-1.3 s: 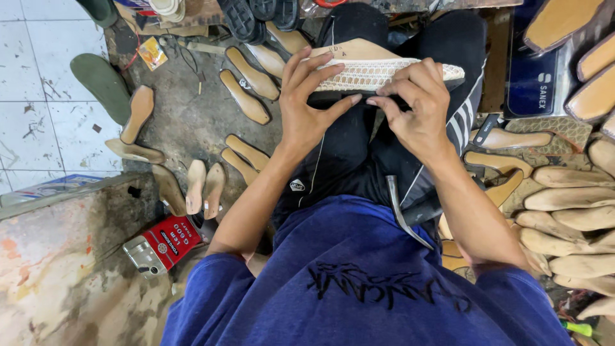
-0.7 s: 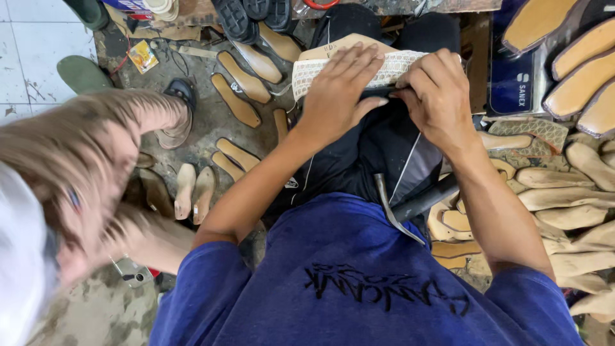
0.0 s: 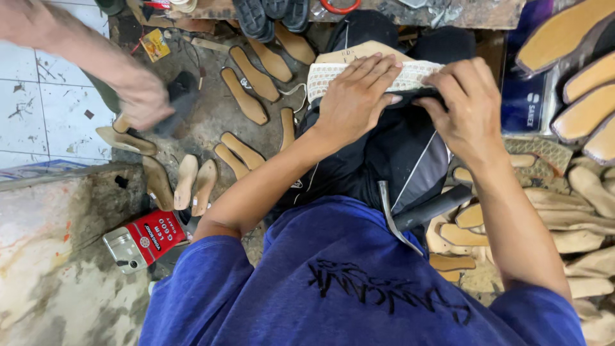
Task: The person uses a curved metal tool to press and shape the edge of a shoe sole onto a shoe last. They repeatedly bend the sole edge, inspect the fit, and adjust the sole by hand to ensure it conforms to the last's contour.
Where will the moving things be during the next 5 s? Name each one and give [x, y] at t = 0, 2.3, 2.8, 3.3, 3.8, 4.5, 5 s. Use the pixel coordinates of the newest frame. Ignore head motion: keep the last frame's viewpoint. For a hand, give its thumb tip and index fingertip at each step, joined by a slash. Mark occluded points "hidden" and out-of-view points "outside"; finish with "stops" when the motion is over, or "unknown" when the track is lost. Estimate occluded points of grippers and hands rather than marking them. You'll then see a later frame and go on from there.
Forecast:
white woven shoe with black sole on a wooden last: [380, 75] hidden hidden [421, 107] [399, 85] [375, 83] [378, 81]
tan insole with dark edge: [123, 122] hidden hidden [218, 110] [283, 76] stops
tan insole with dark edge: [244, 152] [244, 152] [244, 152] [244, 152] [244, 151] [274, 94] [274, 94]

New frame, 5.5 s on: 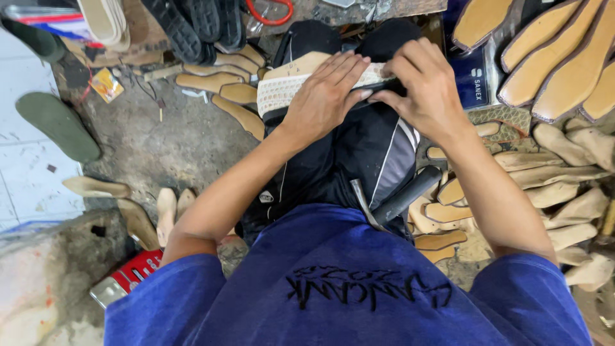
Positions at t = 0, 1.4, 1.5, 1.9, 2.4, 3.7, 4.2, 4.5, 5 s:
white woven shoe with black sole on a wooden last: [325, 85] [325, 89] [324, 89] [389, 52] [353, 93] [353, 92] [341, 92] [348, 88] [341, 91]
left hand: [365, 95]/[366, 56] [384, 96]/[383, 71] [383, 96]/[384, 72] [388, 78]/[385, 28] [357, 122]/[351, 84] [333, 129]/[330, 102] [318, 130]/[320, 100] [319, 123]/[320, 98] [344, 123]/[346, 93]
right hand: [380, 98]/[389, 77] [389, 98]/[395, 79] [389, 98]/[396, 81] [388, 93]/[445, 7] [356, 122]/[381, 101] [342, 127]/[367, 111] [330, 127]/[337, 118] [328, 126]/[341, 111] [355, 120]/[358, 110]

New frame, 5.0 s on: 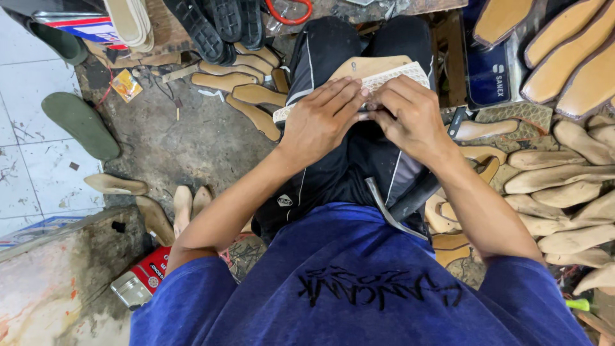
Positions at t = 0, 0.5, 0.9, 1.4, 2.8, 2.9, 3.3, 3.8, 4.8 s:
left hand: [362, 118]/[365, 89] [372, 121]/[375, 104] [383, 112]/[374, 100] [391, 109]/[379, 98] [361, 111]/[357, 103] [362, 110]/[358, 101] [347, 120]/[339, 107] [348, 116]/[338, 111] [360, 104]/[351, 83]
right hand: [373, 115]/[377, 105] [407, 114]/[412, 97] [415, 113]/[412, 98] [402, 115]/[402, 75] [378, 106]/[392, 84] [376, 101]/[391, 81] [365, 113]/[369, 105] [360, 110]/[371, 99] [371, 105]/[374, 77]

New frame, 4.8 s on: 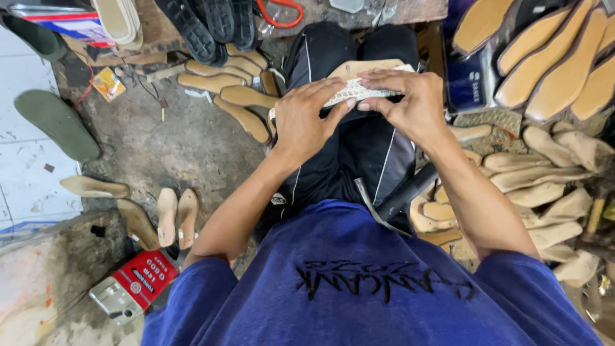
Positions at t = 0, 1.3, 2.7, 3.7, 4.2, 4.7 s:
white woven shoe with black sole on a wooden last: [351, 88] [333, 97] [341, 153] stops
curved metal cobbler's hammer with black handle: [388, 205] [393, 205] [405, 139] [408, 117] [403, 101] [407, 104]
left hand: [352, 105]/[344, 85] [283, 21]/[347, 26] [348, 67]/[369, 100] [348, 75]/[370, 108] stops
right hand: [362, 106]/[366, 80] [398, 219]/[377, 200] [384, 137]/[380, 130] [389, 119]/[384, 114] [380, 102]/[374, 96] [383, 105]/[378, 100]

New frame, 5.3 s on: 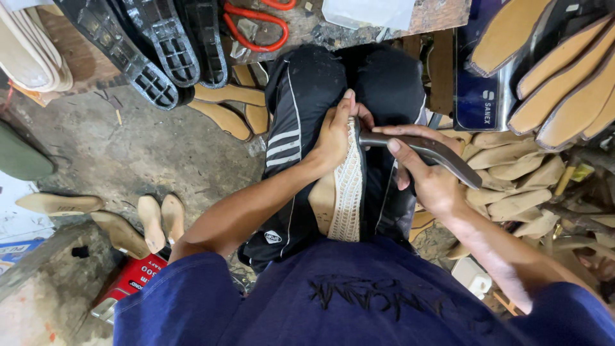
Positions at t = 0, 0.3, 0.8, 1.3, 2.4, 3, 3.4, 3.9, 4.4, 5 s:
white woven shoe with black sole on a wooden last: [343, 185] [341, 187] [353, 190] [396, 171] [385, 224] [385, 226] [378, 225] [335, 209] [360, 167] [360, 160]
curved metal cobbler's hammer with black handle: [419, 151] [421, 125] [465, 201] [455, 227] [467, 290] [481, 280] [487, 308] [418, 270] [439, 264] [447, 264]
left hand: [346, 91]/[369, 126] [346, 87]/[367, 113] [381, 105]/[403, 122] [459, 109]/[463, 117] [445, 210]/[431, 205] [448, 227]/[430, 223] [439, 230]/[433, 227] [329, 222]/[303, 181] [375, 181]/[372, 161] [375, 188]/[357, 163]
right hand: [389, 145]/[382, 133] [374, 134]/[367, 121] [447, 200]/[437, 177] [470, 236]/[466, 202] [463, 281]/[454, 256] [453, 268]/[454, 250] [460, 292]/[455, 268] [400, 273]/[390, 255] [441, 259]/[432, 241] [423, 249]/[419, 235]

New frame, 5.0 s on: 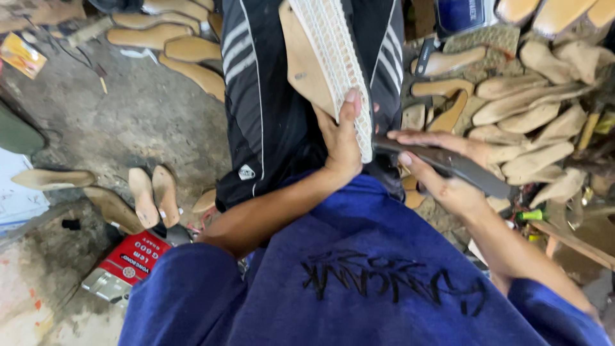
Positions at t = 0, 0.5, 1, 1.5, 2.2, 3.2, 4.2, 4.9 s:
white woven shoe with black sole on a wooden last: [332, 69] [331, 63] [331, 63] [333, 66] [333, 74] [333, 80] [317, 102] [318, 97]
curved metal cobbler's hammer with black handle: [434, 163] [430, 143] [435, 132] [423, 123] [432, 104] [421, 75] [395, 114] [394, 92]
left hand: [350, 96]/[332, 80] [354, 98]/[329, 77] [353, 106]/[330, 82] [355, 111]/[330, 86] [356, 118]/[337, 90] [355, 120]/[343, 94] [320, 40]/[332, 22] [332, 41]/[337, 25]
right hand: [406, 150]/[400, 137] [413, 134]/[406, 124] [403, 125]/[401, 109] [408, 106]/[400, 98] [402, 97]/[400, 90] [389, 64]/[386, 57] [391, 101]/[378, 95] [373, 89]/[368, 80]

